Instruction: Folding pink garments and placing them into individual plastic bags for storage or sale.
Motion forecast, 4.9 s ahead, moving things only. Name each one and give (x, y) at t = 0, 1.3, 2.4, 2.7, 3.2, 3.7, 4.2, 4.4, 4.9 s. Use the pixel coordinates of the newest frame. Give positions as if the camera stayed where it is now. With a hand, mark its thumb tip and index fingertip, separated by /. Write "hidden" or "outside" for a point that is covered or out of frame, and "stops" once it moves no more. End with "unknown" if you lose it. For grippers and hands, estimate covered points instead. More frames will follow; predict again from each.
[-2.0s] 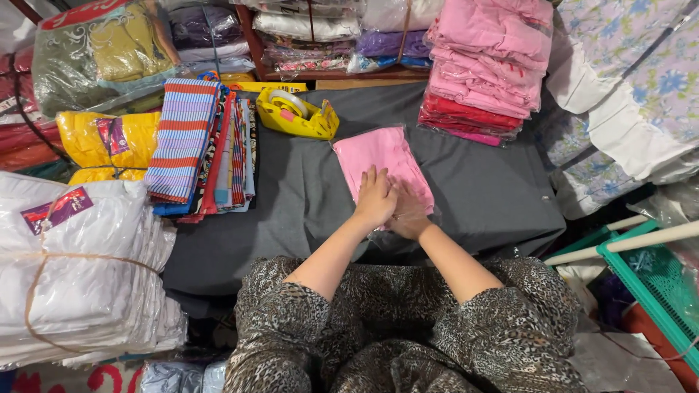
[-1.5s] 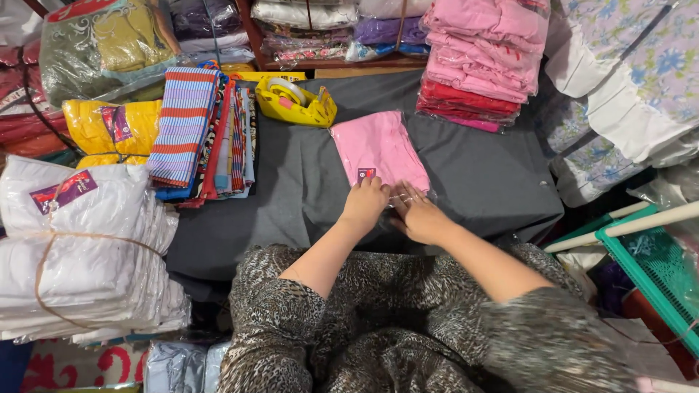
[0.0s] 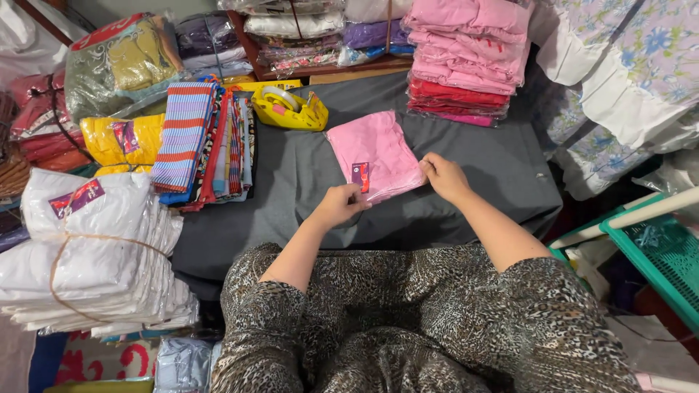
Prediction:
yellow tape dispenser: (289, 109) (289, 109) (289, 109) (289, 109) (277, 95) (285, 96) stops
left hand: (369, 208)/(358, 204) (348, 184)/(339, 177) (329, 166)/(309, 145) (317, 129)/(306, 116) (309, 124)/(290, 98) (322, 143)/(313, 110) (344, 160)/(343, 150) (372, 179)/(364, 175) (375, 193)/(369, 180)
right hand: (422, 162)/(423, 172) (417, 164)/(427, 160) (385, 167)/(382, 142) (319, 85)/(321, 78) (308, 76)/(313, 84) (334, 111)/(336, 116) (392, 122)/(393, 127) (405, 146)/(406, 151) (388, 175)/(386, 154)

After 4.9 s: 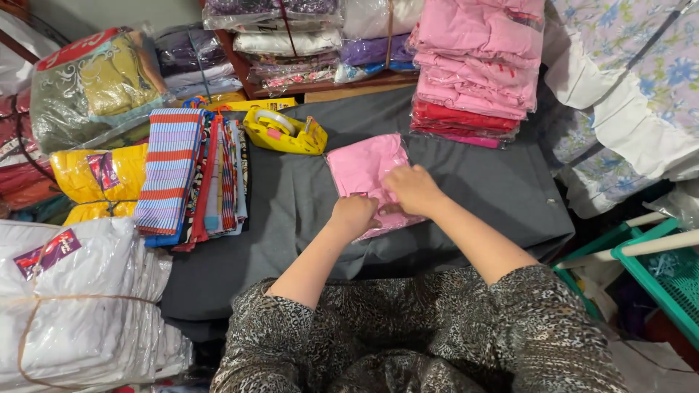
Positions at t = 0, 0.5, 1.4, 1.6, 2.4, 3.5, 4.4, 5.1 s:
pink garment in clear plastic bag: (375, 183) (374, 180) (356, 179) (355, 183) stops
left hand: (377, 224)/(370, 211) (383, 225)/(390, 201) (364, 203)/(366, 203) (385, 218)/(389, 202) (393, 208)/(392, 203) (388, 207)/(392, 206) (394, 209)/(392, 205) (394, 207)/(396, 201)
right hand: (390, 205)/(388, 183) (407, 190)/(420, 199) (410, 198)/(408, 192) (416, 206)/(409, 200) (419, 204)/(418, 198) stops

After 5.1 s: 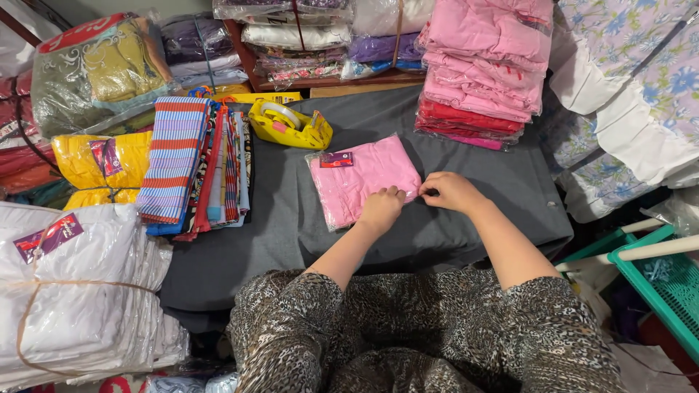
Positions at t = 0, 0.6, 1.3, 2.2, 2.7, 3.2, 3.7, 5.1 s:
right hand: (425, 199)/(423, 196) (423, 197)/(424, 191) (305, 107)/(315, 112) (340, 131)/(342, 136) (418, 203)/(417, 182) (419, 202)/(410, 186) (405, 204)/(407, 201) (406, 197)/(414, 202)

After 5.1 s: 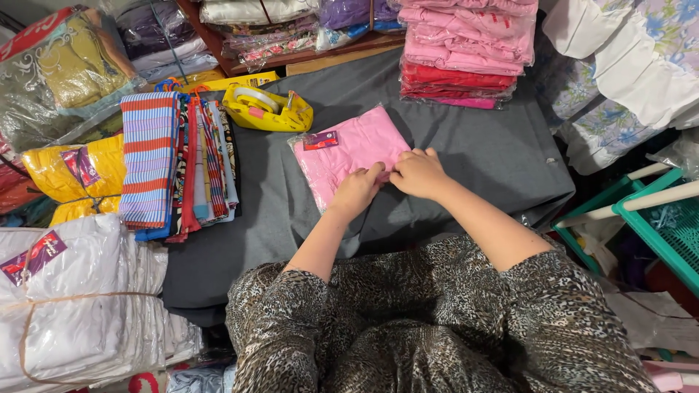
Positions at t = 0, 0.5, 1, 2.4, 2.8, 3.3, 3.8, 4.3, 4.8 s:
right hand: (391, 176)/(401, 179) (402, 172)/(407, 180) (410, 177)/(415, 169) (403, 179)/(405, 178) (401, 176)/(404, 173) (395, 174)/(399, 173) (405, 172)/(410, 165) (375, 138)/(372, 123) (277, 91)/(286, 97)

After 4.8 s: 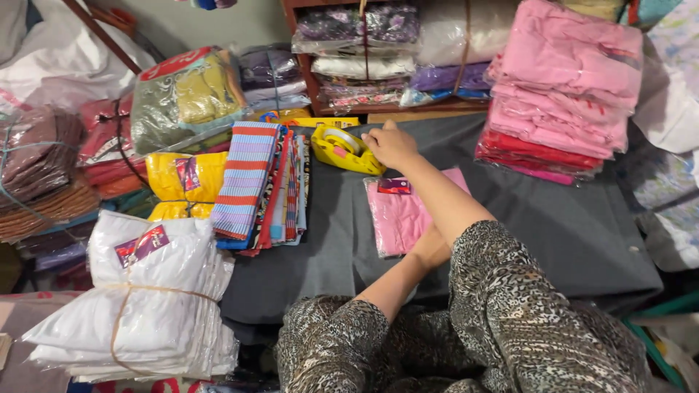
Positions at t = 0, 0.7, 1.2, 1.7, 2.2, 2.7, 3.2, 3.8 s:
left hand: (453, 235)/(451, 237) (453, 237)/(452, 239) (446, 232)/(450, 232) (434, 244)/(432, 207) (382, 197)/(385, 173) (378, 193)/(378, 158) (383, 188)/(371, 150) (470, 239)/(471, 235)
right hand: (365, 135)/(369, 140) (387, 152)/(390, 157) (393, 157)/(395, 160) (386, 160)/(385, 162) (380, 165)/(380, 166) (387, 171)/(385, 167) (428, 150)/(426, 152) (495, 234)/(493, 231)

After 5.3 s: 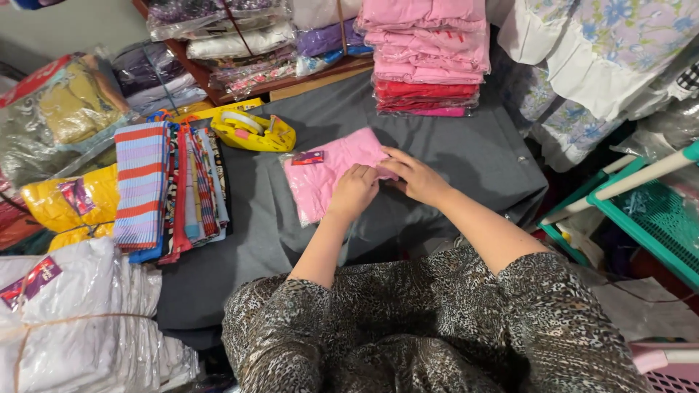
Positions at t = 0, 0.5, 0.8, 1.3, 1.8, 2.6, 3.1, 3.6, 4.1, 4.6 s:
pink garment in clear plastic bag: (339, 174) (355, 187) (353, 218) (349, 223) (352, 226) (353, 227) (355, 224) (353, 214) stops
left hand: (374, 181)/(375, 178) (329, 190)/(330, 170) (329, 190)/(331, 187) (370, 183)/(369, 180) (371, 179)/(377, 177) (371, 177)/(380, 178) (379, 179)/(381, 176) (376, 168)/(368, 154) (381, 172)/(393, 164) (385, 170)/(393, 164)
right hand: (388, 181)/(378, 161) (389, 155)/(416, 92) (386, 173)/(399, 141) (387, 158)/(383, 161) (385, 174)/(388, 176) (382, 173)/(389, 175) (389, 158)/(386, 151) (387, 168)/(401, 149) (396, 155)/(404, 149) (396, 168)/(395, 165)

